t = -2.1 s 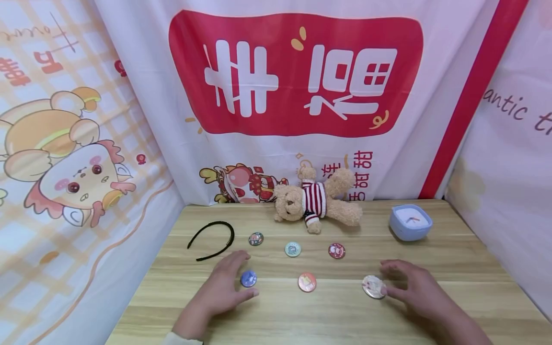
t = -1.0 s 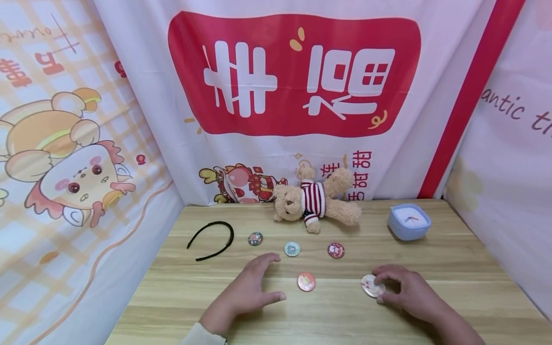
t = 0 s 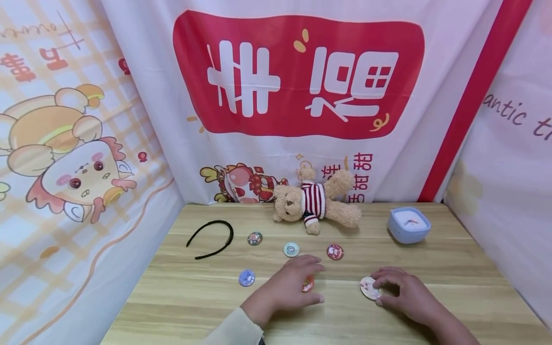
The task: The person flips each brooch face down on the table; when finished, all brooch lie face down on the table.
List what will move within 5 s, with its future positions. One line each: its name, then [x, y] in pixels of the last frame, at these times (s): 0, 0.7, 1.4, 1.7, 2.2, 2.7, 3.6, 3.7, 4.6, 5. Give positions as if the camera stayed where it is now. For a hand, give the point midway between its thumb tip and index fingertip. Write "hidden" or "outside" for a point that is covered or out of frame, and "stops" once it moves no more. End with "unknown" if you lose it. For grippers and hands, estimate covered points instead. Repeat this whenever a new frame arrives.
left hand: [320, 281] [335, 284] [351, 288] [358, 289] [363, 291] [366, 291] [363, 279] [363, 278] [367, 285] [372, 287]
right hand: [368, 292] [368, 292] [369, 293] [369, 293] [370, 293] [370, 293] [372, 280] [371, 282] [375, 285] [375, 286]

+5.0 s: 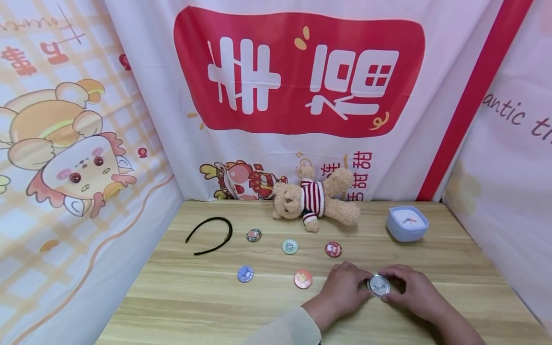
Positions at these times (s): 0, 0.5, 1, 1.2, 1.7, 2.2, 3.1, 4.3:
red brooch: [333, 249] [333, 249] [335, 249] [334, 249] [334, 250] [340, 262] [345, 283] [346, 284]
left hand: [370, 284] [369, 284] [337, 251] [332, 250] [331, 249] [336, 262] [342, 286] [342, 287]
right hand: [373, 284] [374, 285] [374, 285] [374, 286] [374, 286] [375, 286] [374, 285] [342, 284]

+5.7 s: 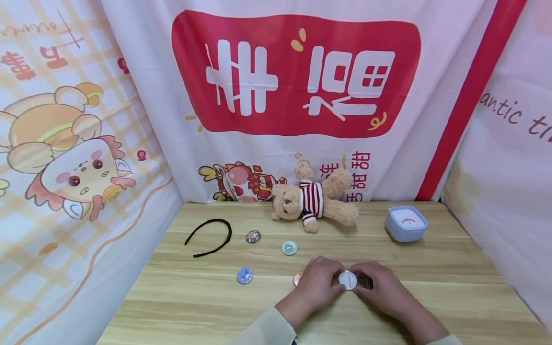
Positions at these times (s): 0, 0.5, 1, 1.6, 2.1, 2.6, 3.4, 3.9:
orange brooch: [298, 278] [298, 278] [298, 278] [298, 278] [300, 279] [302, 279] [313, 281] [321, 281]
left hand: [341, 278] [342, 280] [342, 281] [342, 282] [325, 273] [297, 280] [308, 282] [315, 283]

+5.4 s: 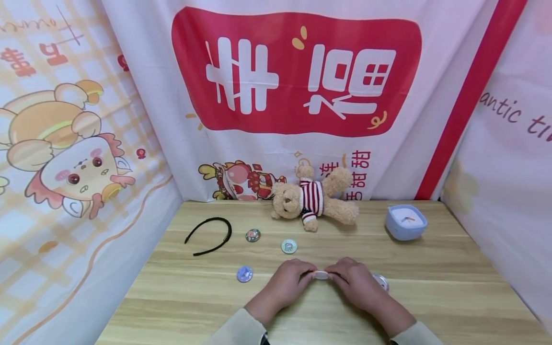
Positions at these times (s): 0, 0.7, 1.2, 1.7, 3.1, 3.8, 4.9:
mint green brooch: [289, 246] [289, 246] [289, 246] [289, 246] [289, 246] [293, 257] [294, 277]
left hand: [314, 272] [313, 274] [315, 277] [316, 279] [287, 243] [290, 254] [290, 278]

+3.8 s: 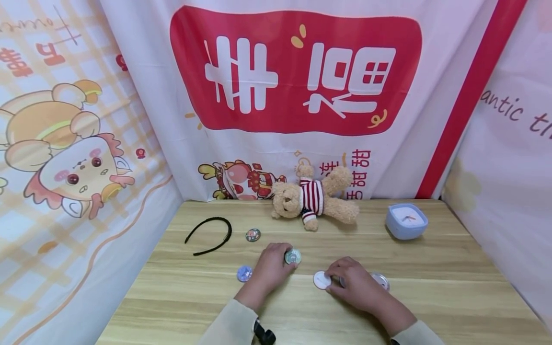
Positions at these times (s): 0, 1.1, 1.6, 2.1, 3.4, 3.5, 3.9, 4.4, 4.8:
mint green brooch: [292, 257] [294, 277] stops
left hand: [290, 254] [290, 278] stops
right hand: [320, 280] [318, 278] [296, 277] stops

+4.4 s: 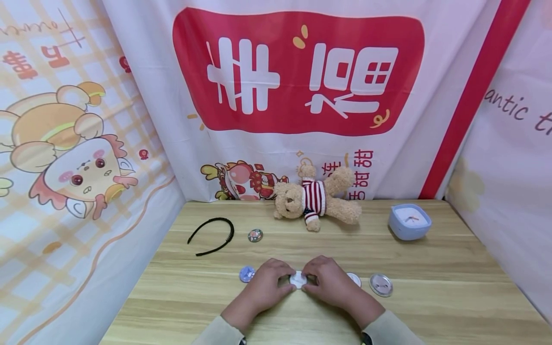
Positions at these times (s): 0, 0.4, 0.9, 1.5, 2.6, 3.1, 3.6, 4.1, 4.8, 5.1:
blue brooch: [247, 274] [247, 274] [247, 274] [247, 274] [265, 277] [271, 276] stops
left hand: [292, 279] [292, 279] [288, 274] [250, 269] [263, 277] [267, 277] [267, 277] [267, 279] [266, 274] [266, 271]
right hand: [298, 281] [298, 281] [297, 282] [297, 282] [298, 282] [297, 281] [275, 281] [269, 281] [271, 274] [271, 272]

